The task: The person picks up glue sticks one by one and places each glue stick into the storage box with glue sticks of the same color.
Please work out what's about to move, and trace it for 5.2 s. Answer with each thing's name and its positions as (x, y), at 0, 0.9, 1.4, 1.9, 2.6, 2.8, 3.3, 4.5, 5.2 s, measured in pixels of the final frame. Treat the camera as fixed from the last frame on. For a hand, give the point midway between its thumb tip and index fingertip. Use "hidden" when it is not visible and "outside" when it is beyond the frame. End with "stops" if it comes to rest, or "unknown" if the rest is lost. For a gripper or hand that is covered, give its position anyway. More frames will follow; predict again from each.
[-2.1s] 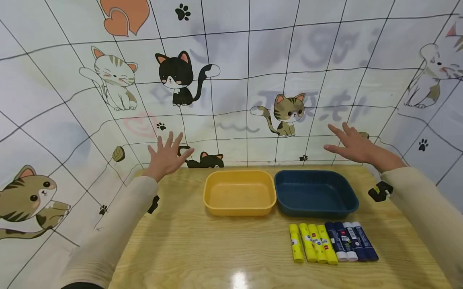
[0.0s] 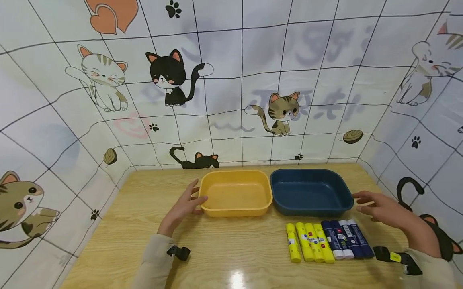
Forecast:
dark blue glue stick: (360, 238) (360, 238) (361, 236) (364, 221) (369, 200) (362, 197) (345, 185) (333, 188) (329, 194)

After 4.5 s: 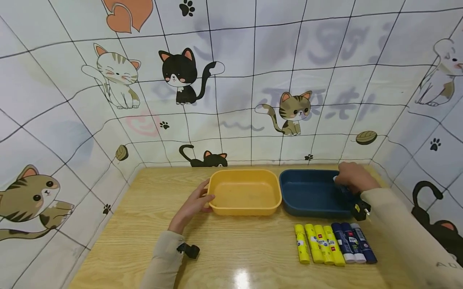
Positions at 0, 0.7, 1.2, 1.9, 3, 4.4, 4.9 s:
dark blue glue stick: (364, 243) (364, 243) (364, 243) (364, 243) (364, 243) (371, 241) (376, 232)
right hand: (344, 182) (340, 189) (342, 188) (354, 190) (361, 229) (365, 230) (370, 220)

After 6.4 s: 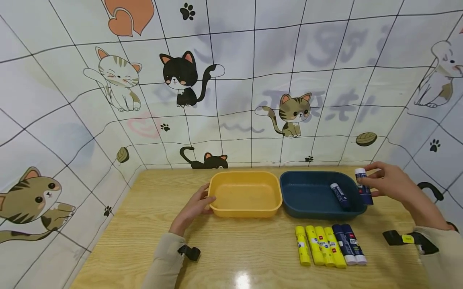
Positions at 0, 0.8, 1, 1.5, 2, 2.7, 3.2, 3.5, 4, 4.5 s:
dark blue glue stick: (364, 186) (335, 188) (333, 193) (331, 195) stops
right hand: (364, 173) (335, 182) (333, 189) (332, 194) (334, 195) (338, 195) (342, 190) (345, 186) (354, 198) (365, 228)

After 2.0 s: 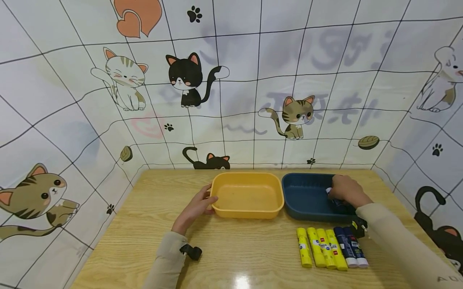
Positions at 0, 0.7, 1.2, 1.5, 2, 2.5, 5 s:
right hand: (336, 197) (340, 198) (344, 192) (347, 189) (356, 201) (367, 230) unknown

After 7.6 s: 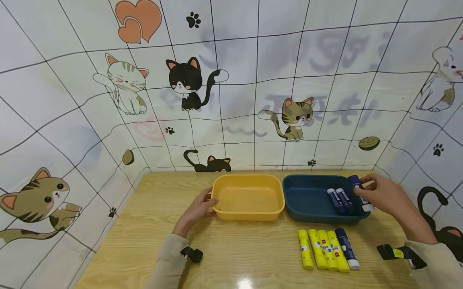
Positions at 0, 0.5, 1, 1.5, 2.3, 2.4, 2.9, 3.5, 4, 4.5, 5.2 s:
dark blue glue stick: (361, 193) (347, 186) (338, 187) (332, 195) (328, 201) (328, 201) (328, 201) (330, 202) (322, 201) stops
right hand: (362, 185) (348, 178) (338, 180) (330, 192) (328, 196) (328, 196) (329, 198) (331, 196) (334, 190) (337, 199) (347, 223)

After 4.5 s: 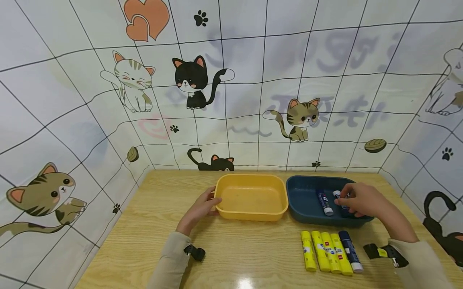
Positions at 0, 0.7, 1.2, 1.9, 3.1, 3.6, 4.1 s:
dark blue glue stick: (350, 251) (350, 251) (350, 251) (350, 251) hidden hidden (389, 215)
right hand: (341, 201) (351, 225) (354, 240) (359, 245) unknown

